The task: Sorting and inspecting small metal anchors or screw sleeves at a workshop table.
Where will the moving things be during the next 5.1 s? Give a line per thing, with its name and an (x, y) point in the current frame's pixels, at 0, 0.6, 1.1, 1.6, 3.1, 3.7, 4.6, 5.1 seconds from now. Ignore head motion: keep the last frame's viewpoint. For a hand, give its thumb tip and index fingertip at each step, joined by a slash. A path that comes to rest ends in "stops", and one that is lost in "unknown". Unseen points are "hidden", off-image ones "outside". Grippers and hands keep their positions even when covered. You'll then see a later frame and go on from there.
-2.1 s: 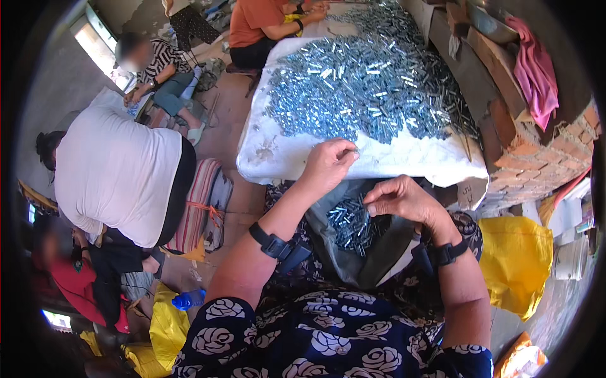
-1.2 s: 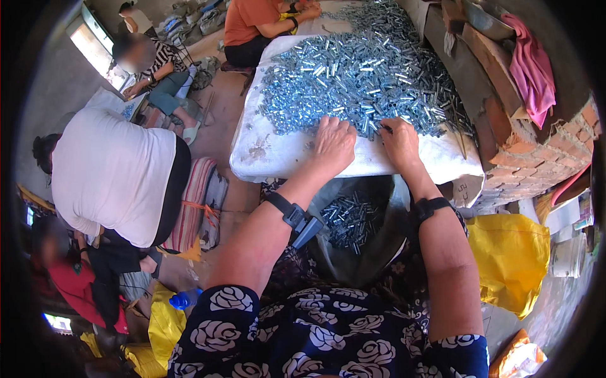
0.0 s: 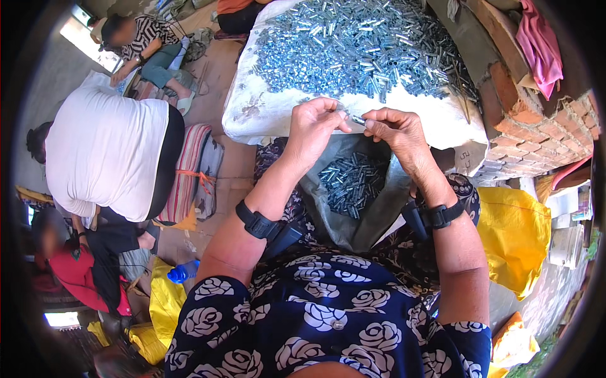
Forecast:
silver metal sleeve: (358, 120) (362, 117) (366, 119) (363, 142) hidden hidden hidden hidden
small metal cone nut: (343, 111) (349, 113) (353, 117) (357, 136) hidden hidden hidden hidden
silver metal sleeve: hidden hidden hidden hidden hidden (383, 104) (366, 106) (367, 112)
small metal cone nut: hidden hidden hidden hidden hidden (350, 90) (356, 102) (357, 109)
left hand: (345, 113)/(346, 110) (352, 119)/(351, 113) (355, 124)/(356, 117) (355, 144)/(358, 136) (334, 94)/(335, 95) (351, 99)/(351, 92) (357, 109)/(359, 103) (358, 118)/(361, 108)
right hand: (369, 126)/(365, 117) (376, 113)/(373, 110) (379, 113)/(377, 110) (373, 133)/(369, 132) (388, 105)/(388, 91) (392, 103)/(390, 97) (381, 106)/(380, 105) (384, 110)/(381, 111)

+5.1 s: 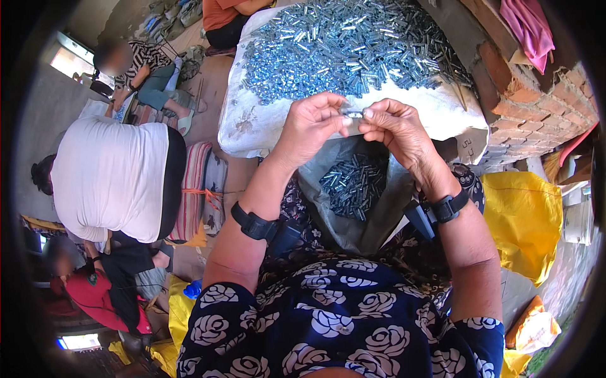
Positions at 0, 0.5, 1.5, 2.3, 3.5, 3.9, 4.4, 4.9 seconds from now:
silver metal sleeve: (355, 114) (357, 168) hidden hidden hidden hidden hidden hidden
silver metal sleeve: hidden hidden hidden (369, 101) (354, 106) (354, 109) (353, 126) (359, 134)
small metal cone nut: hidden hidden hidden hidden (341, 103) (342, 106) (344, 122) (350, 131)
left hand: (346, 121)/(348, 110) (347, 157)/(350, 154) (332, 101)/(333, 97) (328, 103)/(329, 98) (342, 108)/(343, 103) (341, 109)/(343, 106) (342, 126)/(347, 122) (347, 137)/(353, 131)
right hand: (372, 110)/(370, 110) (360, 155)/(360, 154) (369, 93)/(366, 86) (376, 105)/(373, 98) (367, 104)/(364, 103) (368, 104)/(365, 102) (366, 121)/(361, 118) (367, 128)/(363, 126)

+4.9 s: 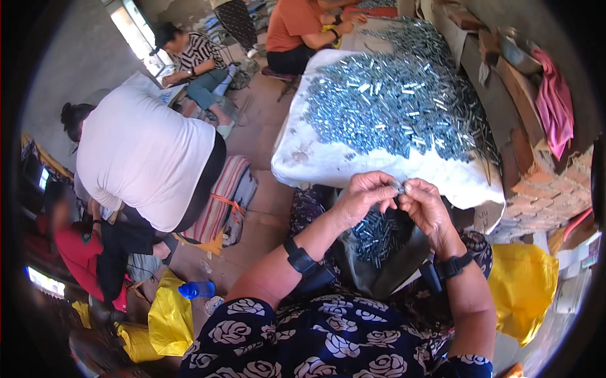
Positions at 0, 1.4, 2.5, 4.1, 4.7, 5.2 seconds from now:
silver metal sleeve: hidden hidden (410, 157) (397, 170) (388, 183) (392, 180)
left hand: (392, 190)/(397, 187) (374, 147)/(375, 144) (378, 154)/(381, 153) (386, 171)/(387, 166) (382, 176)/(385, 172) (382, 176)/(384, 171)
right hand: (408, 186)/(404, 183) (409, 169)/(409, 162) (416, 165)/(414, 156) (407, 174)/(407, 170) (391, 192)/(390, 177) (396, 192)/(392, 176)

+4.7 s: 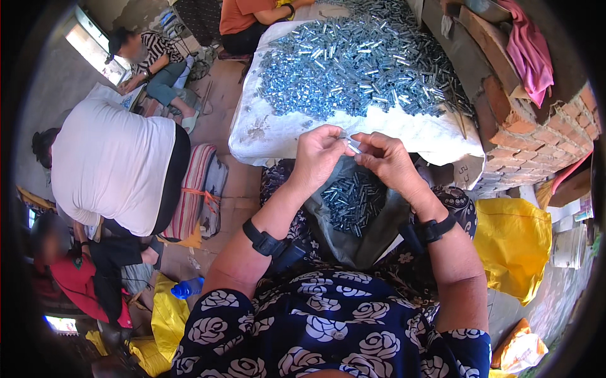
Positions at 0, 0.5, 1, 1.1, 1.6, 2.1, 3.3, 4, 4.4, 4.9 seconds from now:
silver metal sleeve: (353, 147) (357, 144) (367, 144) (370, 139) (361, 140) (357, 144) (362, 158) (362, 162) hidden hidden
small metal cone nut: (344, 136) (344, 137) (348, 140) (348, 140) (349, 139) (348, 143) (356, 155) (357, 159) hidden hidden
left hand: (345, 141)/(348, 136) (345, 141)/(347, 135) (348, 145)/(349, 141) (348, 145)/(349, 141) (351, 143)/(352, 138) (350, 147)/(350, 144) (357, 164)/(360, 156) (355, 166)/(360, 164) (343, 124)/(343, 119) (336, 121)/(338, 116)
right hand: (358, 157)/(355, 141) (362, 155)/(357, 139) (369, 142)/(366, 130) (375, 135)/(372, 129) (374, 135)/(373, 132) (368, 142)/(369, 137) (372, 150)/(371, 149) (373, 155)/(370, 154) (372, 148)/(369, 142) (373, 117)/(366, 108)

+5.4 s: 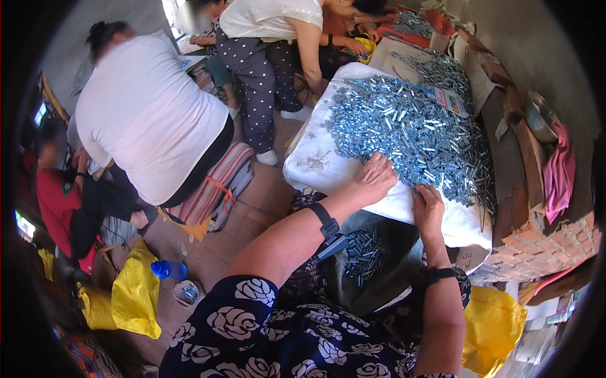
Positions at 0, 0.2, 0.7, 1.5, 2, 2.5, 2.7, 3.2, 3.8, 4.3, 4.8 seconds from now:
left hand: (386, 178)/(386, 176) (386, 178)/(389, 174) (390, 174)/(393, 172) (386, 189)/(386, 185) (386, 196)/(386, 192) (394, 195)/(397, 189) (392, 189)/(393, 185) (385, 114)/(379, 94) (405, 168)/(406, 171) (405, 177)/(404, 180) (400, 180)/(401, 177)

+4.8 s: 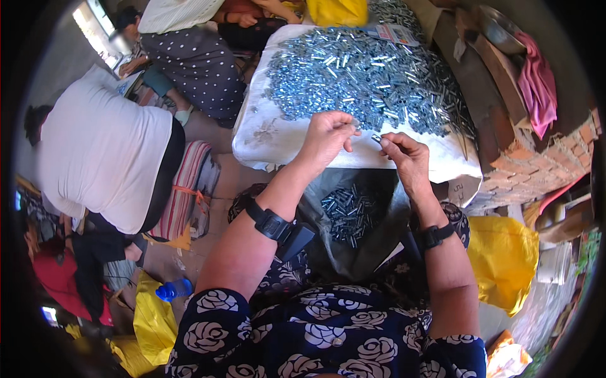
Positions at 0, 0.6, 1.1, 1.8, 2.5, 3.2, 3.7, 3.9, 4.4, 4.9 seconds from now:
silver metal sleeve: (377, 139) (372, 139) (373, 141) (387, 155) (387, 160) (384, 159) (383, 179) (378, 194) hidden hidden
small metal cone nut: (355, 124) (363, 131) (365, 135) (382, 149) (384, 154) (379, 153) hidden hidden hidden hidden
left hand: (356, 128)/(358, 125) (364, 135)/(365, 133) (369, 136)/(370, 137) (382, 149)/(386, 149) (386, 156)/(385, 158) (378, 159)/(380, 160) (377, 177)/(381, 176) (375, 189)/(377, 188) (367, 199)/(373, 201) (302, 119)/(299, 108)
right hand: (384, 142)/(382, 140) (381, 143)/(380, 140) (382, 143)/(382, 138) (395, 153)/(393, 147) (395, 157)/(392, 154) (392, 157)/(389, 155) (394, 156)/(389, 155) (394, 156)/(389, 155) (386, 151)/(384, 149) (374, 156)/(376, 151)

